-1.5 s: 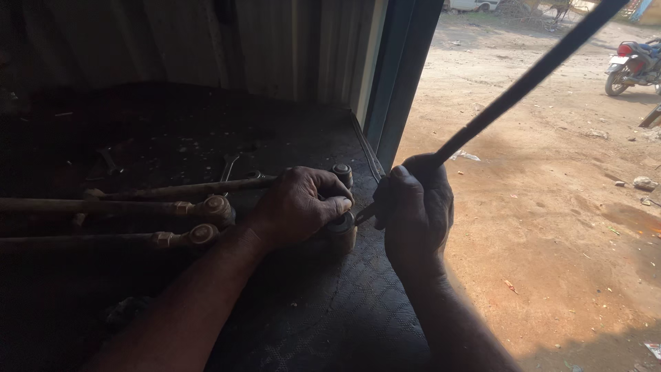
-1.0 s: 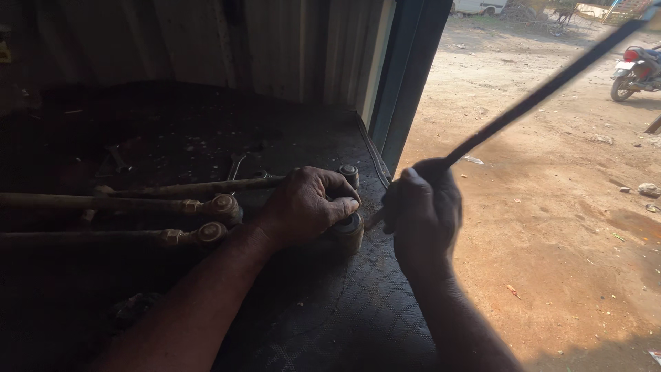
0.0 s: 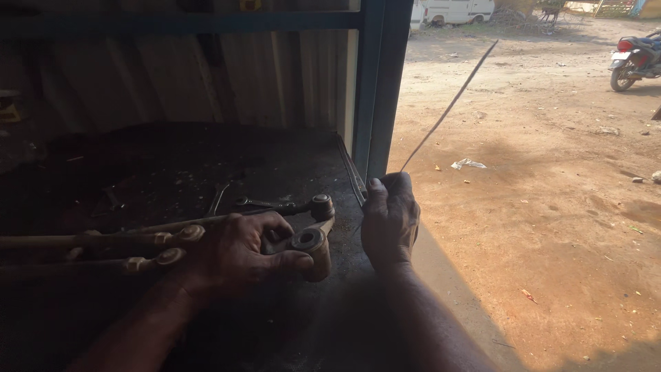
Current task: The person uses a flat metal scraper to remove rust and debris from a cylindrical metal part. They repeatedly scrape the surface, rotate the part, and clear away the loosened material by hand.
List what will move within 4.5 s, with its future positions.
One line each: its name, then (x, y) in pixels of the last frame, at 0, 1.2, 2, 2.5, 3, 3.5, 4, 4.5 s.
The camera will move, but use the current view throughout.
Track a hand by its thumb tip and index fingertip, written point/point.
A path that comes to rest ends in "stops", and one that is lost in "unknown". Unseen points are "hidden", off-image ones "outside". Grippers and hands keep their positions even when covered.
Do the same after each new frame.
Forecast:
long flat metal scraper blade: (432, 131) (448, 129) (471, 132) (478, 246) (421, 317) (425, 246) (435, 253) (510, 232)
rusty cylindrical steering pivot with linkage rods: (311, 253) (292, 210) (279, 239) (283, 248) (287, 231) (305, 227) (311, 235) (314, 236)
left hand: (311, 262)/(293, 242) (277, 173)/(259, 211) (256, 201)/(235, 226) (252, 226)/(264, 220) (257, 210)/(265, 205) (283, 190)/(294, 194) (280, 193)/(295, 203) (281, 204)/(295, 206)
right hand: (379, 181)/(378, 188) (382, 177)/(381, 182) (370, 181)/(383, 175) (359, 244)/(367, 250) (379, 276)/(379, 256) (399, 259)/(394, 258) (420, 253)/(418, 247) (472, 232)/(474, 220)

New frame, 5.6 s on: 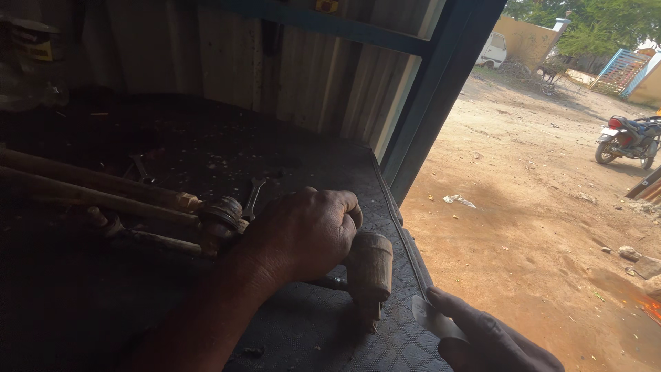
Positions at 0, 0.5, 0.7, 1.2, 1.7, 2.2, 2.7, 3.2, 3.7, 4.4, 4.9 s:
long flat metal scraper blade: (439, 322) (400, 300) (398, 288) (398, 290) (392, 282) (393, 276) (389, 287) (390, 256) (391, 294) (394, 290) (386, 264)
left hand: (346, 225)/(351, 229) (347, 226)/(354, 229) (348, 230)/(353, 236) (350, 224)/(350, 232) (349, 226)/(353, 229) (346, 218)/(349, 217) (346, 222)/(353, 218) (347, 220)/(350, 218) (343, 221)/(352, 213) (341, 220)/(350, 212) (339, 219)/(346, 216)
right hand: (444, 328)/(440, 294) (416, 319)/(407, 282) (415, 312)/(407, 284) (413, 310)/(410, 283) (407, 308)/(403, 280) (420, 300)/(417, 285) (403, 305)/(396, 277) (416, 283)/(411, 268) (403, 305)/(400, 278) (401, 296)/(397, 273) (403, 287)/(400, 271)

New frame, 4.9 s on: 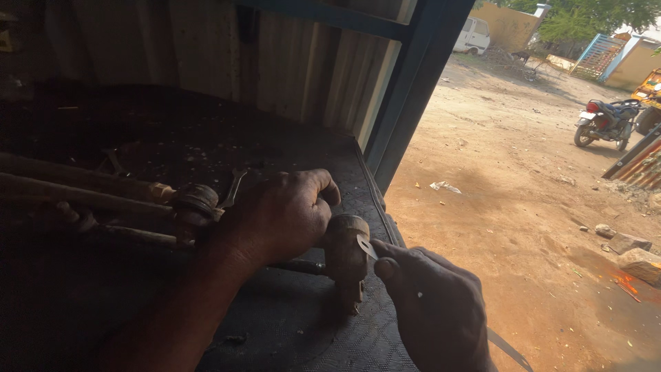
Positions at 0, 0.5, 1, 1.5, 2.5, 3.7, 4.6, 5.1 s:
long flat metal scraper blade: (369, 248) (373, 261) (379, 245) (539, 154) (561, 176) (374, 243) (545, 283) (554, 269)
rusty cylindrical steering pivot with linkage rods: (346, 247) (352, 244) (363, 240) (369, 240) (365, 241) (352, 240) (357, 239) (357, 240)
left hand: (320, 205)/(328, 202) (321, 195)/(330, 185) (324, 202)/(311, 212) (320, 203)/(317, 200) (314, 196)/(316, 197) stops
right hand: (385, 270)/(382, 254) (388, 275)/(386, 254) (422, 254)/(393, 239) (418, 241)/(389, 244) (413, 244)/(394, 238) (391, 265)/(389, 246) (383, 263)/(379, 246) (399, 257)/(380, 244)

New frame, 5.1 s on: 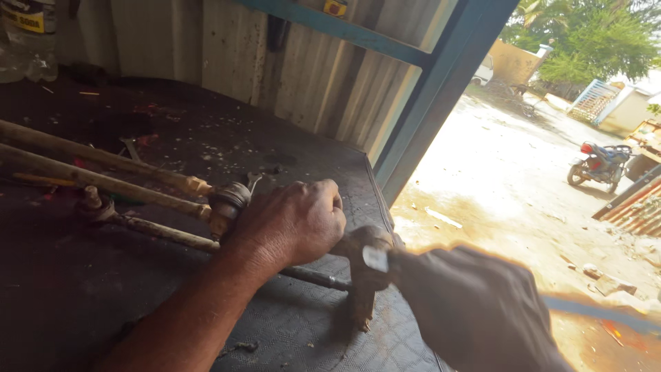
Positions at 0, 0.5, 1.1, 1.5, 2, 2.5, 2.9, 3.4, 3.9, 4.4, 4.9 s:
long flat metal scraper blade: (568, 307) (567, 312) (571, 320) (589, 306) (567, 261) (553, 230) (539, 169) (564, 212) (560, 219) (546, 278) (519, 326)
right hand: (412, 278)/(395, 264) (408, 279)/(403, 264) (406, 282)/(397, 262) (423, 289)/(417, 270) (404, 250)/(397, 245) (396, 245)/(361, 243) (387, 233)/(382, 235) (400, 240)/(379, 235) (390, 243)/(370, 234) (403, 276)/(390, 259) (397, 259)/(397, 242)

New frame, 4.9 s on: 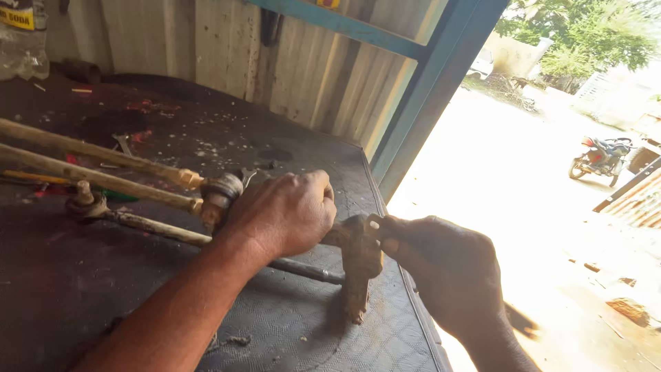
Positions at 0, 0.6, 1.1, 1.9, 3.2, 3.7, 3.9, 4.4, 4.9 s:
long flat metal scraper blade: (513, 317) (534, 280) (549, 322) (377, 243) (371, 219) (396, 253) (399, 296) (353, 300) (346, 292)
rusty cylindrical steering pivot with linkage rods: (362, 247) (362, 248) (364, 247) (347, 249) (351, 247) (356, 246) (351, 247) (333, 257) (318, 263)
left hand: (322, 196)/(323, 202) (321, 197)/(320, 199) (322, 199)/(321, 202) (318, 200)/(314, 205) (318, 202)/(316, 206) (322, 197)/(318, 199) (316, 205)/(313, 213) (316, 212)/(308, 222) (303, 219)/(293, 234)
right hand: (391, 252)/(391, 236) (385, 245)/(379, 230) (395, 279)/(383, 260) (381, 267)/(385, 237) (382, 250)/(376, 213) (398, 270)/(407, 240) (406, 311)/(416, 275) (371, 326)/(366, 292) (361, 315)/(350, 285)

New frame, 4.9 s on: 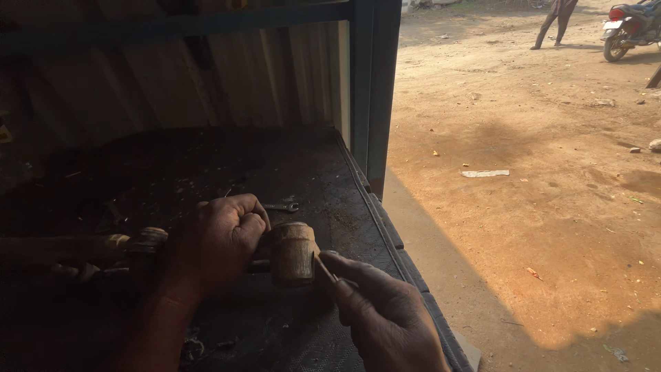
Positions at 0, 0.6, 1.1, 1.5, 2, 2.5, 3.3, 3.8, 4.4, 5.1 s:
long flat metal scraper blade: (326, 272) (327, 270) (326, 283) (317, 268) (316, 268) (317, 281) (333, 273) (298, 316) (338, 287) (327, 270)
left hand: (261, 220)/(262, 235) (260, 217)/(259, 235) (259, 218)/(265, 227) (258, 215)/(264, 229) (261, 214)/(268, 224) (264, 213)/(271, 218) (262, 217)/(263, 236) (262, 214)/(261, 231) (265, 216)/(267, 227) (261, 217)/(266, 232)
right hand: (342, 288)/(333, 264) (350, 291)/(338, 272) (341, 309)/(328, 277) (338, 311)/(330, 269) (335, 314)/(324, 270) (323, 312)/(317, 270) (349, 291)/(339, 274) (314, 334)/(297, 304) (362, 305)/(352, 285) (346, 281)/(336, 260)

